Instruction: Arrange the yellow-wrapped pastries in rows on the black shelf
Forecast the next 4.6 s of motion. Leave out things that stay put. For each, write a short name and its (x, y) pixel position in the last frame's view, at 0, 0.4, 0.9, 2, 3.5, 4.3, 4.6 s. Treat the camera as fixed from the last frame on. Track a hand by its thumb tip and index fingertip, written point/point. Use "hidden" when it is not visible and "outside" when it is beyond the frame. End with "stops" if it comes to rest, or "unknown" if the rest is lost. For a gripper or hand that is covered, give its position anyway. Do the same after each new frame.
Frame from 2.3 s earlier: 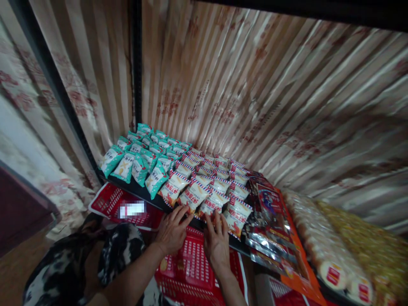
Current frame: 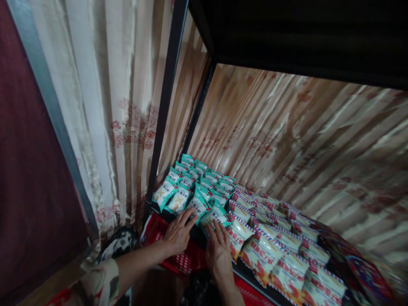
teal snack packet: (198, 207) (197, 208) (197, 208) (200, 208) (192, 215) stops
teal snack packet: (214, 220) (213, 221) (211, 220) (212, 219) (207, 209) stops
left hand: (183, 232)/(197, 217) (170, 212)/(181, 201) (171, 213)/(181, 203) (193, 221)/(206, 214) (169, 223)/(177, 209) (171, 217)/(176, 205) (172, 215)/(177, 204)
right hand: (212, 240)/(207, 224) (208, 239)/(206, 226) (208, 239)/(205, 224) (214, 232)/(214, 218) (184, 192)/(182, 190) (183, 185)/(183, 184) (185, 182)/(185, 184)

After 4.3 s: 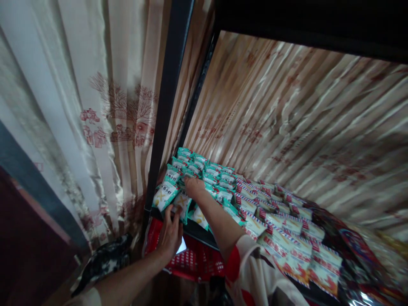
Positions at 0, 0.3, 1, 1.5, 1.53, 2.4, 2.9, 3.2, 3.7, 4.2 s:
teal snack packet: (181, 205) (181, 202) (181, 194) stops
teal snack packet: (200, 216) (200, 216) (201, 211) (203, 206) (203, 206) (204, 206) (203, 205) (204, 205) stops
left hand: (177, 223)/(181, 208) (178, 221)/(182, 207) (178, 220)/(183, 202) (180, 221)/(184, 203) (180, 221)/(184, 203) (192, 225)/(202, 213) (196, 225)/(202, 212) (196, 225)/(202, 213) (198, 227)/(206, 216) (211, 250)/(230, 247)
right hand: (186, 185)/(185, 182) (189, 181)/(188, 182) (205, 193)/(206, 183) (206, 217)/(208, 202) (206, 216)/(208, 201) (216, 229)/(218, 214) (229, 233)/(239, 220) (231, 234)/(238, 219) (239, 240)/(256, 229) (245, 244)/(264, 233)

